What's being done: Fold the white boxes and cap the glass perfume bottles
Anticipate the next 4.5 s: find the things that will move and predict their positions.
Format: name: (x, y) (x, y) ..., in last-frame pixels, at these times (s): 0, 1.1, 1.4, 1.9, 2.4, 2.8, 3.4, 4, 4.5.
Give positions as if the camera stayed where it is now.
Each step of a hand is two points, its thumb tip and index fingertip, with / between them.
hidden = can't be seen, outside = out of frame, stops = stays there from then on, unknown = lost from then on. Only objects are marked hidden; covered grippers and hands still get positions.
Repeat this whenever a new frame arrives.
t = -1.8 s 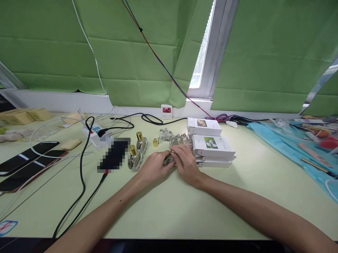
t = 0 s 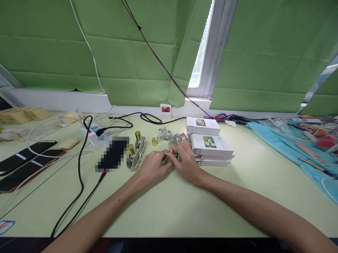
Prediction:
oval glass perfume bottle with silver top: (168, 159) (167, 159) (166, 159) (167, 158) (163, 152) (163, 151) (156, 148) (149, 145) (148, 143)
left hand: (171, 160)/(168, 163) (170, 158)/(168, 161) (169, 158)/(168, 160) (169, 160)/(168, 157) (164, 156)/(163, 149) (166, 153)/(166, 139) (159, 150)/(158, 137) (152, 149)/(157, 141) (151, 150)/(156, 139)
right hand: (170, 152)/(170, 151) (171, 154)/(166, 151) (170, 154)/(166, 149) (170, 155)/(166, 146) (170, 157)/(166, 143) (172, 156)/(166, 152) (170, 159)/(166, 162) stops

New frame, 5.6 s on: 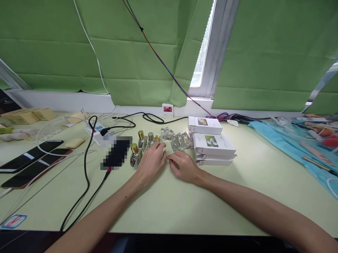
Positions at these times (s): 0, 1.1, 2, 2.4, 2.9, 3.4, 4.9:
left hand: (163, 151)/(166, 149) (165, 152)/(168, 143) (165, 151)/(168, 144) (165, 152)/(167, 140) (166, 149)/(167, 136) (166, 148)/(167, 137) (166, 154)/(167, 140)

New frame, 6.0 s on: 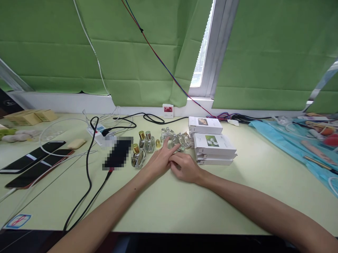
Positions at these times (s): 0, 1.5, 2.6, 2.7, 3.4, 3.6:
clear oval glass perfume bottle: (176, 141) (169, 140) (168, 144) stops
left hand: (170, 158)/(179, 149) (166, 147)/(166, 148) (167, 151)/(168, 140) stops
right hand: (173, 163)/(170, 166) (171, 166)/(168, 169) (179, 157)/(175, 148) (179, 157)/(175, 148) (182, 157)/(174, 149) (182, 157)/(174, 150)

